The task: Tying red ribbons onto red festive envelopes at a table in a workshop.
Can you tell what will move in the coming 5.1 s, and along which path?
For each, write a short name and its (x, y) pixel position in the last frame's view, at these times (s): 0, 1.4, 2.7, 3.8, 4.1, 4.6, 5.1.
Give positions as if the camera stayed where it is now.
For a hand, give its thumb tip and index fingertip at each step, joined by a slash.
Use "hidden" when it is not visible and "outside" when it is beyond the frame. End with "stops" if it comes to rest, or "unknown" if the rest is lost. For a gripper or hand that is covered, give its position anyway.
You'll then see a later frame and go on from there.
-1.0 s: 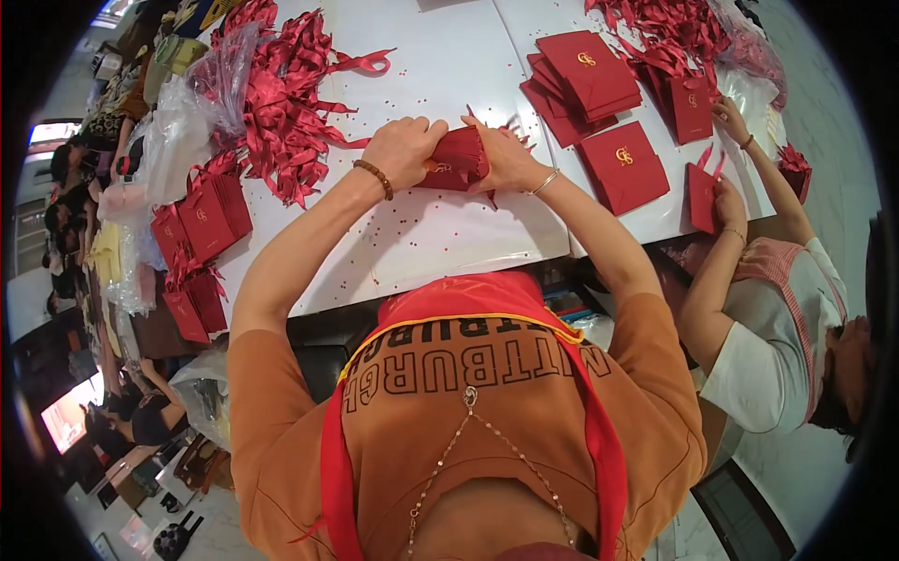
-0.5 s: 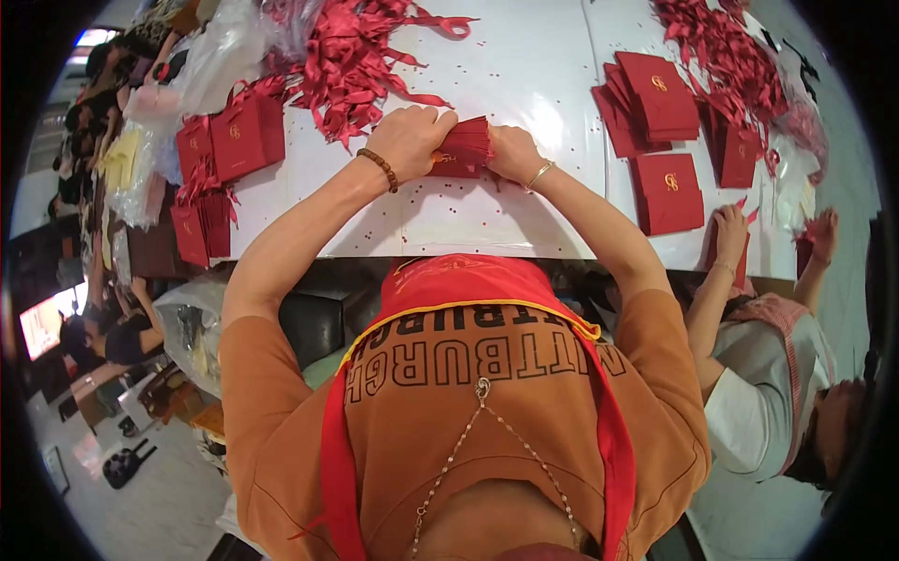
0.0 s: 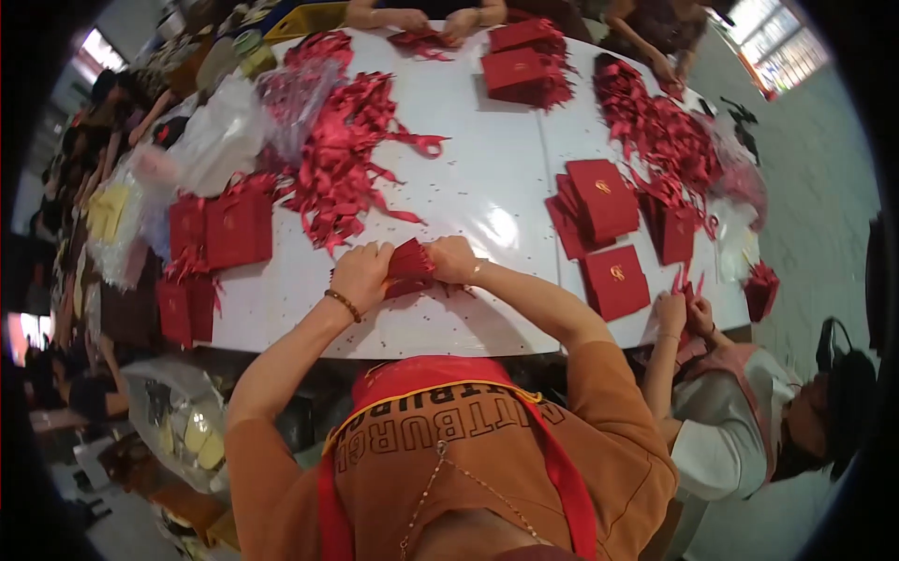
stack of red gift bags with ribbons: (409, 266) (246, 321) (243, 312) stops
stack of red gift bags with ribbons: (517, 76) (517, 76) (517, 76) (494, 190) (453, 254) (452, 261) (450, 299)
left hand: (392, 273)/(384, 253) (247, 314)/(246, 295) (431, 114)/(431, 118) (475, 218)/(464, 169) (440, 287)/(433, 249) (437, 293)/(430, 254) (439, 314)/(412, 267)
right hand: (430, 265)/(432, 261) (272, 330)/(279, 288) (528, 87)/(532, 85) (505, 218)/(507, 199) (467, 319)/(462, 292) (519, 229)/(525, 199) (488, 363)/(483, 271)

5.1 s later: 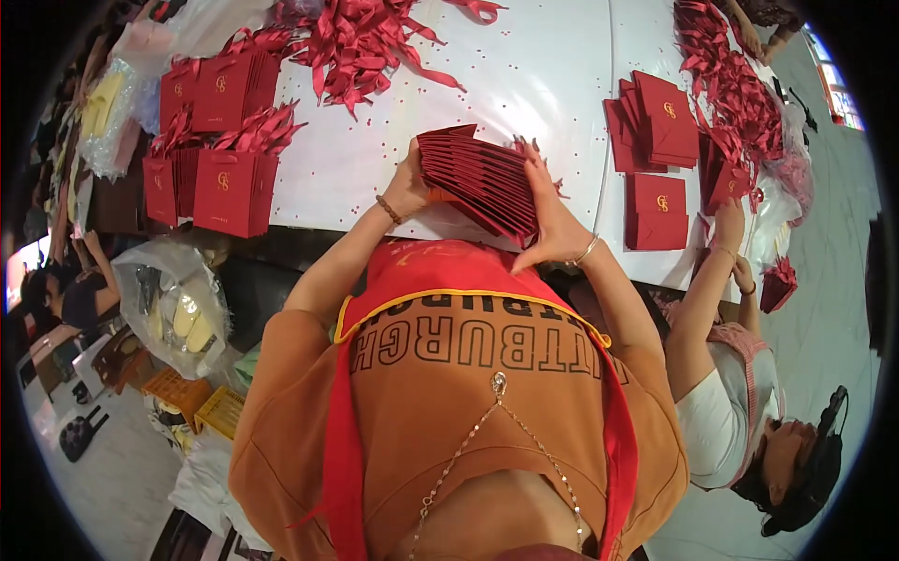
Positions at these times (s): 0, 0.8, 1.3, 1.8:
left hand: (459, 197)/(435, 140) (425, 140)/(440, 142) (457, 201)/(473, 171) (453, 192)/(469, 173)
right hand: (512, 265)/(526, 156) (482, 208)/(520, 147) (485, 208)/(502, 166) (493, 201)/(502, 161)

